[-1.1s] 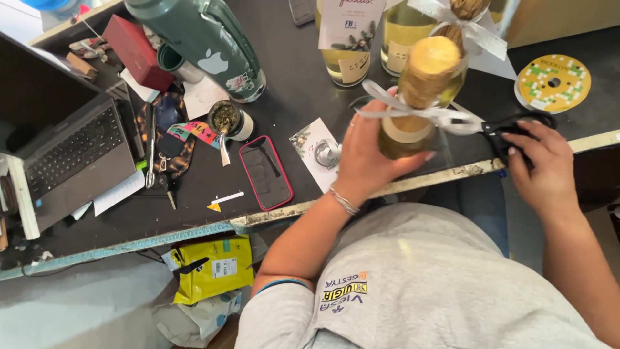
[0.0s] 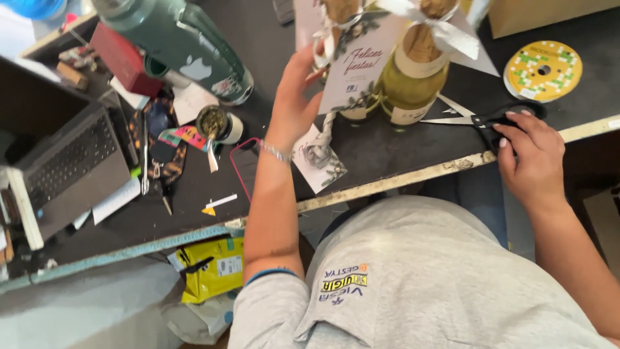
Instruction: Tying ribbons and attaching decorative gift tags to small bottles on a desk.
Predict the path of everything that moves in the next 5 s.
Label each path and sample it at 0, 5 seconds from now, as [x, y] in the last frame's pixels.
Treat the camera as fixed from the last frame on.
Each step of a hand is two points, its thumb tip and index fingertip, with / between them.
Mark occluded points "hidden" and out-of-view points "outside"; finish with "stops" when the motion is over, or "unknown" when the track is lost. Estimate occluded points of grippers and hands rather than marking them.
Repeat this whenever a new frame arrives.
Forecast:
small wine bottle with bow and tag: [353, 78] [342, 96]
silver-white ribbon: [319, 147] [256, 100]
left hand: [330, 83]/[323, 46] [229, 109]/[235, 105]

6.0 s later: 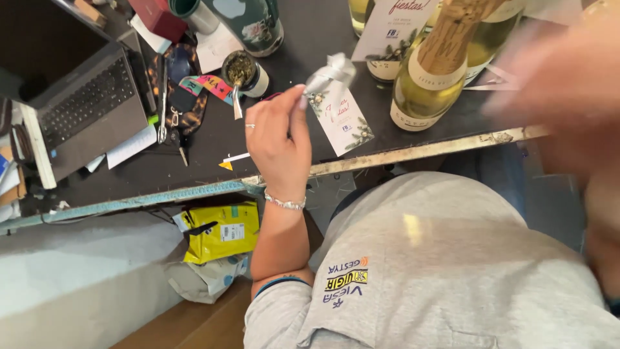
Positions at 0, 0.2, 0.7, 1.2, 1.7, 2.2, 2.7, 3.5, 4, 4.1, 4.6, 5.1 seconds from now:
silver-white ribbon: [333, 72] [365, 112] [390, 160] [426, 178] [440, 168] [449, 175] [397, 160] [522, 130] [497, 109] stops
left hand: [301, 98]/[303, 90] [323, 130]/[326, 123] [353, 173]/[350, 162] [416, 174]/[411, 172] [422, 165]/[424, 159] [427, 162]/[423, 163] [370, 139]/[382, 139] [492, 131]/[514, 112] [332, 112]/[321, 93] [327, 109]/[306, 83] [335, 106]/[318, 97] [336, 109]/[322, 89]

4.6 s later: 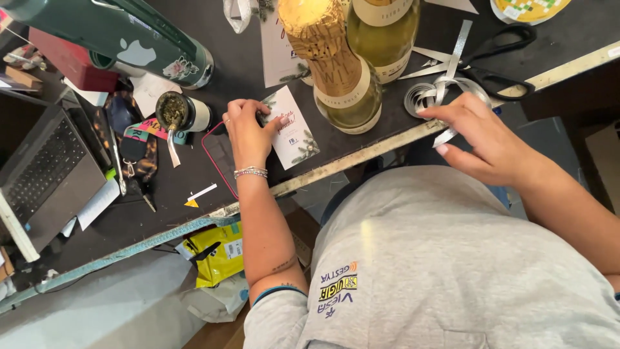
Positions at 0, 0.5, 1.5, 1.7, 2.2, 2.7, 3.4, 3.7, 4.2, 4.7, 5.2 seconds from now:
silver-white ribbon: [441, 93] [437, 96] [439, 96] [439, 95] [434, 98] [432, 97] [433, 98] [435, 96] [427, 101] [431, 102] [432, 99]
Felices fiestas gift tag: [291, 127] [292, 127] [299, 133] [299, 139] [303, 140] [308, 134] [269, 121] [280, 147] [377, 158] [399, 169] [399, 170]
left hand: [286, 118]/[265, 114] [288, 121]/[268, 104] [293, 126]/[269, 100] [285, 124]/[275, 113] [297, 138]/[265, 121] [308, 137]/[272, 98] [244, 125]/[228, 116] [255, 150]/[241, 141] [361, 153]/[355, 134] [384, 151]/[381, 129] [379, 153]/[383, 129]
right hand: [442, 146]/[422, 114] [427, 163]/[406, 137] [425, 170]/[410, 153] [429, 156]/[424, 140] [408, 150]/[403, 128] [409, 156]/[404, 134] [428, 158]/[418, 137] [422, 139]/[419, 138] [397, 150]/[387, 145] [385, 144]/[390, 146] [386, 149]/[389, 146]

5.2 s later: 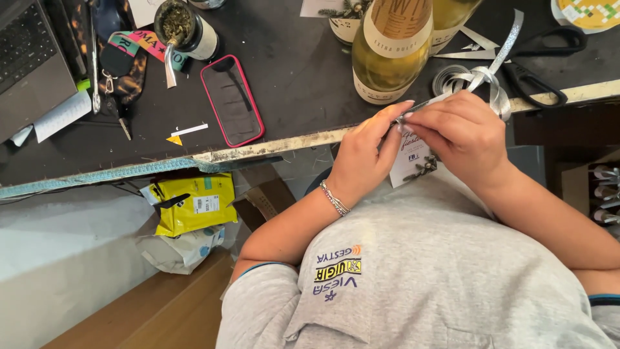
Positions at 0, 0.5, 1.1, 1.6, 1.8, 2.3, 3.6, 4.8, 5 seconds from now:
silver-white ribbon: [475, 80] [477, 79] [477, 79] [476, 79] [478, 80] [479, 79] [416, 108] outside [476, 7]
Felices fiestas gift tag: [412, 150] [412, 148] [412, 147] [412, 148] [413, 150] [413, 153] [425, 125] [418, 56] [427, 58]
left hand: [397, 127]/[408, 103] [394, 128]/[403, 99] [398, 127]/[402, 103] [400, 126]/[403, 103] [402, 129]/[407, 105] [394, 130]/[412, 109] [356, 105]/[344, 77] unknown
right hand: [408, 123]/[412, 121] [416, 118]/[415, 115] [423, 107]/[416, 111] [419, 113]/[412, 115] [418, 112]/[413, 114] [414, 116]/[416, 102] [435, 106]/[439, 98] outside [453, 33]/outside

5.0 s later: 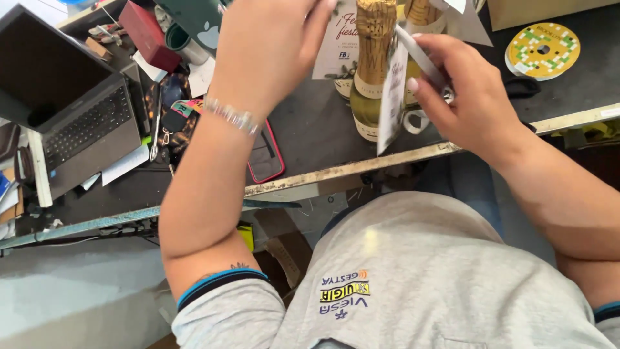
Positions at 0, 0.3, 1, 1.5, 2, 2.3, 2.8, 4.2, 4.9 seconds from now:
silver-white ribbon: [422, 63] [402, 89] [382, 94] [374, 97] [378, 101] [381, 93] [385, 95] [380, 66] [397, 64]
Felices fiestas gift tag: [392, 92] [328, 131] [371, 104] stops
left hand: [323, 7]/[316, 17] [349, 94]/[355, 101] [381, 112]/[381, 107] [376, 122]/[372, 117] [372, 116]/[366, 107] [363, 91]/[375, 65] [356, 75]/[370, 57] [350, 74]/[365, 63] [345, 74]/[341, 71]
right hand: [417, 81]/[420, 42] [400, 119]/[400, 99] [406, 105]/[402, 91] [377, 101]/[375, 86] [378, 111]/[374, 77] [386, 101]/[388, 77] [393, 130]/[402, 102] [388, 46]/[383, 51] [441, 69]/[475, 21]

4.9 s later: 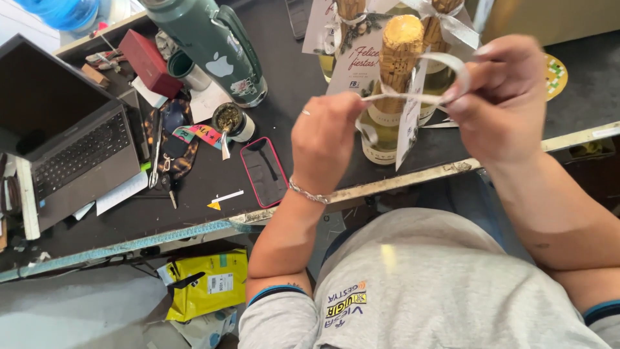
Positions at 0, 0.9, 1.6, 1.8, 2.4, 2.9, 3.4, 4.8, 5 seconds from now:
silver-white ribbon: [412, 96] [402, 125] [388, 101] [376, 107] [382, 102] [390, 90] [391, 94] [395, 97] [396, 96]
left hand: [361, 104]/[358, 102] [385, 124]/[399, 109] [372, 119]/[362, 105] [351, 140]/[372, 126] [369, 90]/[383, 76] [372, 105]/[389, 85] [377, 101]/[388, 93] [358, 77]/[368, 79] [357, 71]/[367, 71]
right hand: [454, 100]/[484, 58] [425, 151]/[421, 129] [402, 88]/[394, 86] [396, 93]/[388, 83] [405, 86]/[395, 87] [404, 88]/[399, 86] [414, 80]/[402, 80] [429, 96]/[434, 105] [428, 103]/[431, 112]

